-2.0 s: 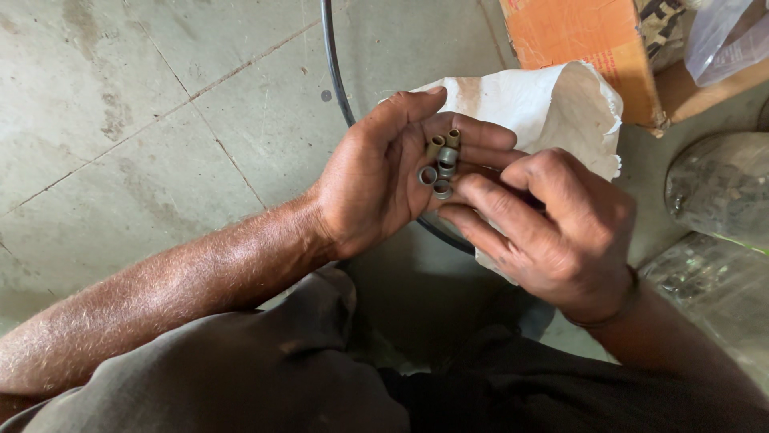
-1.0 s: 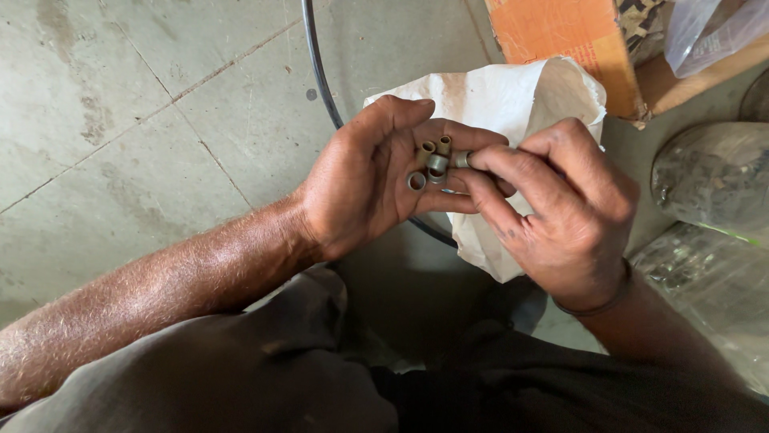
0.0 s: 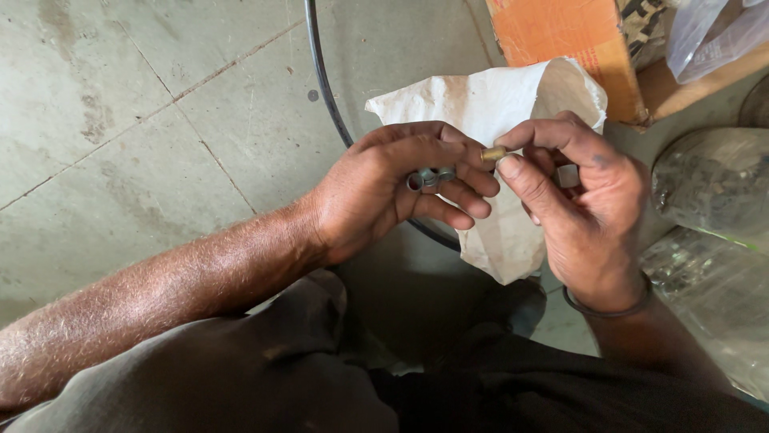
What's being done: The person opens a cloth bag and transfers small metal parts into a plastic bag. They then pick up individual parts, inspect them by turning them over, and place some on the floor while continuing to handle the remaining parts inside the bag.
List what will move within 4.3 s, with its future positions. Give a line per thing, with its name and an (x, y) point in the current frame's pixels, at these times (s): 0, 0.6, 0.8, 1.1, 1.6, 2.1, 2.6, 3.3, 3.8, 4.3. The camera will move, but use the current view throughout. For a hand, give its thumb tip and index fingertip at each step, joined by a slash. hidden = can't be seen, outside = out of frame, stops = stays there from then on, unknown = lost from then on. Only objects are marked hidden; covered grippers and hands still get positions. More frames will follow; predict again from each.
handful of small metal fittings: (430, 176) (423, 173) (427, 173) (438, 176) (438, 173) (407, 163) (307, 129) (305, 125) (283, 127) hidden
brass sleeve: (494, 154) (482, 158) (483, 158) (461, 165) (448, 161) hidden hidden (274, 115) stops
grey hex nut: (567, 177) (555, 182) (562, 183) (558, 187) (551, 192) (544, 198) hidden hidden hidden hidden
left hand: (448, 142)/(478, 163) (461, 150)/(470, 164) (446, 128)/(474, 161) (430, 103)/(492, 158) (421, 97)/(499, 155) (392, 130)/(447, 150) (308, 137)/(328, 120) (304, 141)/(322, 101) (289, 126)/(303, 118) (291, 131)/(303, 129)
right hand: (501, 163)/(505, 151) (493, 172)/(499, 159) (498, 171)/(510, 153) (480, 169)/(489, 149) (460, 192)/(477, 164) (464, 184)/(474, 153) (406, 178)/(410, 154) (368, 79)/(377, 83) (381, 105)/(374, 91) unknown

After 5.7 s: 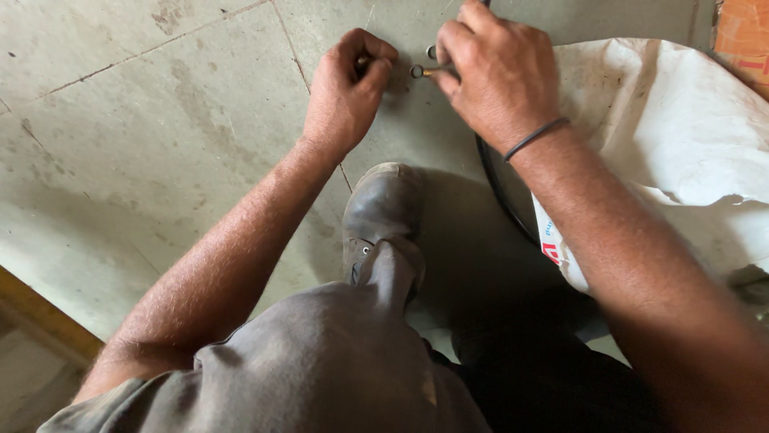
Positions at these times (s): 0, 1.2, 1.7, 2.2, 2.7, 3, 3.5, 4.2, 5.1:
white printed sack: (655, 156) (655, 156) (655, 156) (655, 156) (655, 156) (655, 156) (655, 156) (655, 156) (646, 178)
handful of small metal fittings: (362, 63) hidden hidden hidden hidden (440, 36) hidden hidden hidden
brass sleeve: hidden (412, 54) (403, 59) (401, 50) (405, 36) stops
grey metal ring: (416, 72) (416, 72) (416, 72) (414, 54) (420, 39) stops
grey metal ring: (433, 52) (429, 51) (432, 43) (436, 36) (439, 29) stops
left hand: (382, 61)/(391, 57) (373, 40)/(389, 60) (402, 85)/(397, 52) (402, 60)/(401, 42) outside (412, 15)/outside (408, 155)/(434, 146) (590, 264)/(565, 271) (607, 216)/(654, 169)
right hand: (440, 75)/(452, 60) (422, 63)/(427, 47) (426, 82)/(425, 50) (429, 65)/(431, 45) (704, 7)/outside outside outside/(728, 268) outside/(633, 406) (702, 187)/(695, 159)

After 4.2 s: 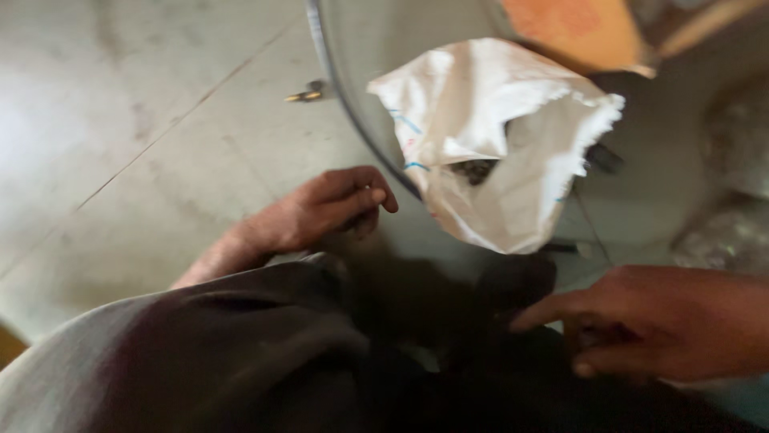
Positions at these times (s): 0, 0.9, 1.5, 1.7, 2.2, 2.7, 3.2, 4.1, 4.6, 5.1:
white printed sack: (495, 138) (480, 135) (477, 158) (483, 160) (493, 155) (480, 159) (478, 148) (460, 143) (477, 140) (481, 147)
handful of small metal fittings: hidden hidden hidden hidden (385, 116) (385, 134) (391, 153) (368, 137) (382, 135) (377, 126)
left hand: (382, 195)/(390, 213) (414, 163)/(414, 117) (400, 143)/(435, 90) (406, 143)/(440, 99) (413, 153)/(401, 118) (432, 164)/(397, 137) (417, 166)/(401, 162) (395, 141)/(377, 150) (412, 146)/(392, 148) (414, 128)/(392, 137)
right hand: (580, 364)/(520, 328) (497, 122)/(483, 105) (462, 96)/(467, 100) (470, 106)/(481, 96) (474, 187)/(448, 167) (474, 174)/(479, 135) (502, 163)/(502, 158) (613, 171)/(590, 170) (501, 147)/(487, 127) (463, 125)/(472, 106)

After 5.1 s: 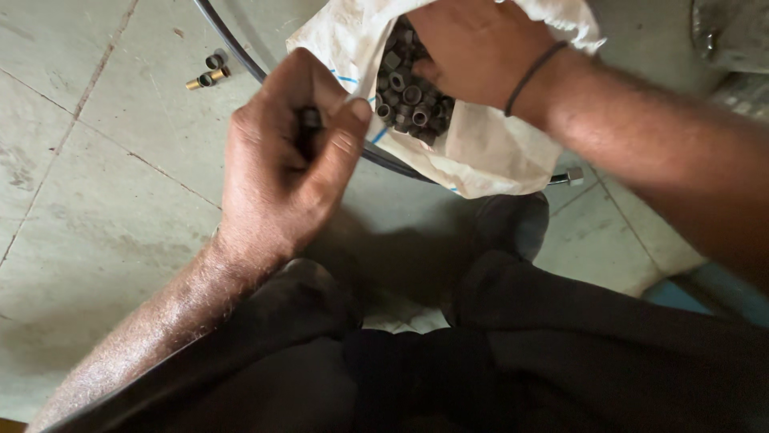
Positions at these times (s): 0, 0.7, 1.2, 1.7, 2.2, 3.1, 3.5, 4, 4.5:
white printed sack: (451, 90) (452, 99) (456, 92) (462, 99) (452, 98) (473, 108) (464, 102) (452, 96) (446, 103)
handful of small metal fittings: (310, 119) (328, 129) (309, 126) (313, 130) (298, 127) (303, 105) (303, 116) (317, 131) (330, 144)
left hand: (361, 110)/(335, 129) (378, 124)/(351, 138) (358, 118)/(337, 136) (361, 124)/(337, 141) (350, 108)/(329, 133) (351, 88)/(330, 107) (363, 103)/(333, 117) (394, 157)/(360, 173) (372, 126)/(377, 130)
right hand: (424, 69)/(429, 40) (431, 76)/(411, 66) (416, 114)/(390, 67) (449, 124)/(416, 106) (412, 66)/(402, 53) (423, 91)/(422, 71) (419, 104)/(398, 71) (410, 129)/(405, 103) (429, 53)/(434, 37)

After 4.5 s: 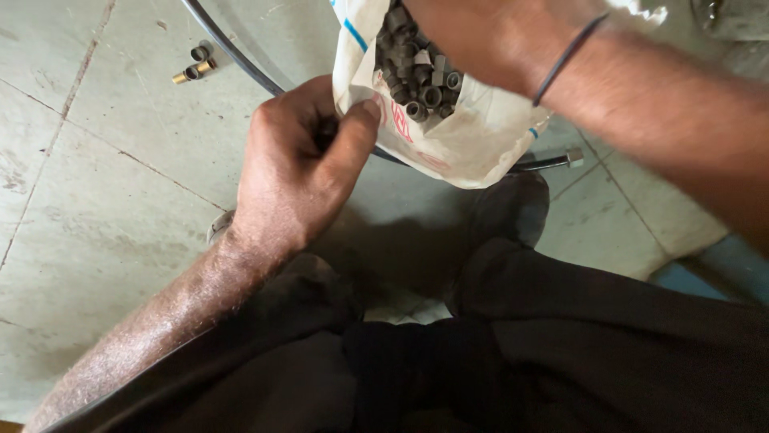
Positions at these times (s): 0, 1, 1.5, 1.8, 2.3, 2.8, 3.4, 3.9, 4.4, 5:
white printed sack: (451, 84) (456, 67) (464, 81) (456, 76) (465, 68) (460, 76) (492, 76) (480, 86) (476, 73) (478, 77)
handful of small metal fittings: (326, 130) (338, 140) (335, 137) (320, 139) (355, 154) (346, 150) (376, 178) (337, 148) (355, 155) (366, 156)
left hand: (371, 109)/(377, 114) (381, 119)/(370, 129) (379, 122)/(369, 141) (363, 119)/(359, 138) (392, 152)/(385, 135) (385, 145)/(383, 150) (407, 183)/(393, 192) (391, 140)/(399, 143) (406, 149)/(396, 163) (411, 155)/(397, 166)
right hand: (432, 30)/(437, 13) (441, 153)/(392, 126) (445, 53)/(431, 46) unknown

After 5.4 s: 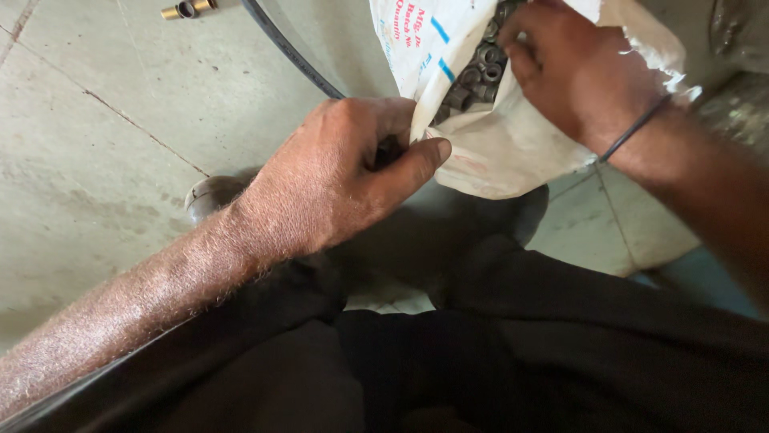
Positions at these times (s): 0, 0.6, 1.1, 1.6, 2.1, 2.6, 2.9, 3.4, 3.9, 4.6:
white printed sack: (511, 84) (512, 83) (506, 90) (504, 92) (529, 91) (529, 93) (521, 93) (508, 91) (516, 99) (509, 92)
left hand: (437, 155)/(422, 155) (438, 155)/(413, 170) (427, 157)/(413, 158) (433, 156)/(415, 159) (434, 153)/(416, 163) (431, 153)/(409, 166) (431, 153)/(403, 169) (430, 156)/(406, 170) (429, 158)/(407, 171) (427, 161)/(398, 175)
right hand: (505, 60)/(503, 50) (460, 59)/(461, 49) (457, 64)/(452, 47) (463, 42)/(455, 42) (459, 64)/(464, 63) (465, 81)/(472, 64) (456, 89)/(462, 66) (455, 66)/(443, 49) (458, 70)/(453, 60) (467, 71)/(456, 54)

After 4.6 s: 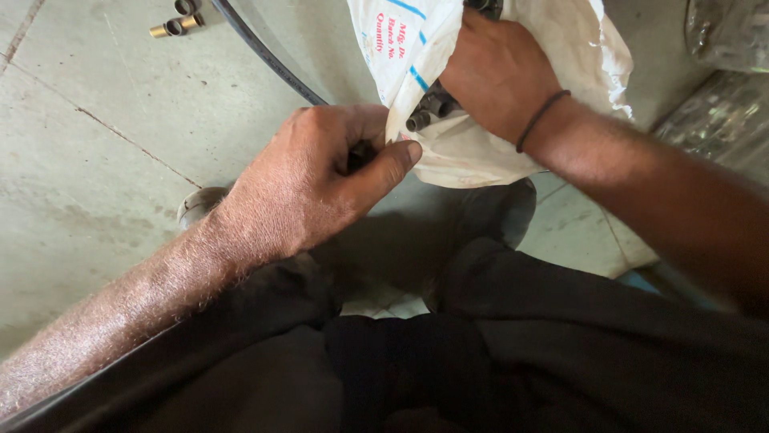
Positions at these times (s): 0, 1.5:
handful of small metal fittings: (361, 154) (343, 139)
left hand: (410, 154)/(384, 171) (327, 95)/(384, 135)
right hand: (453, 66)/(441, 49) (457, 114)/(428, 84)

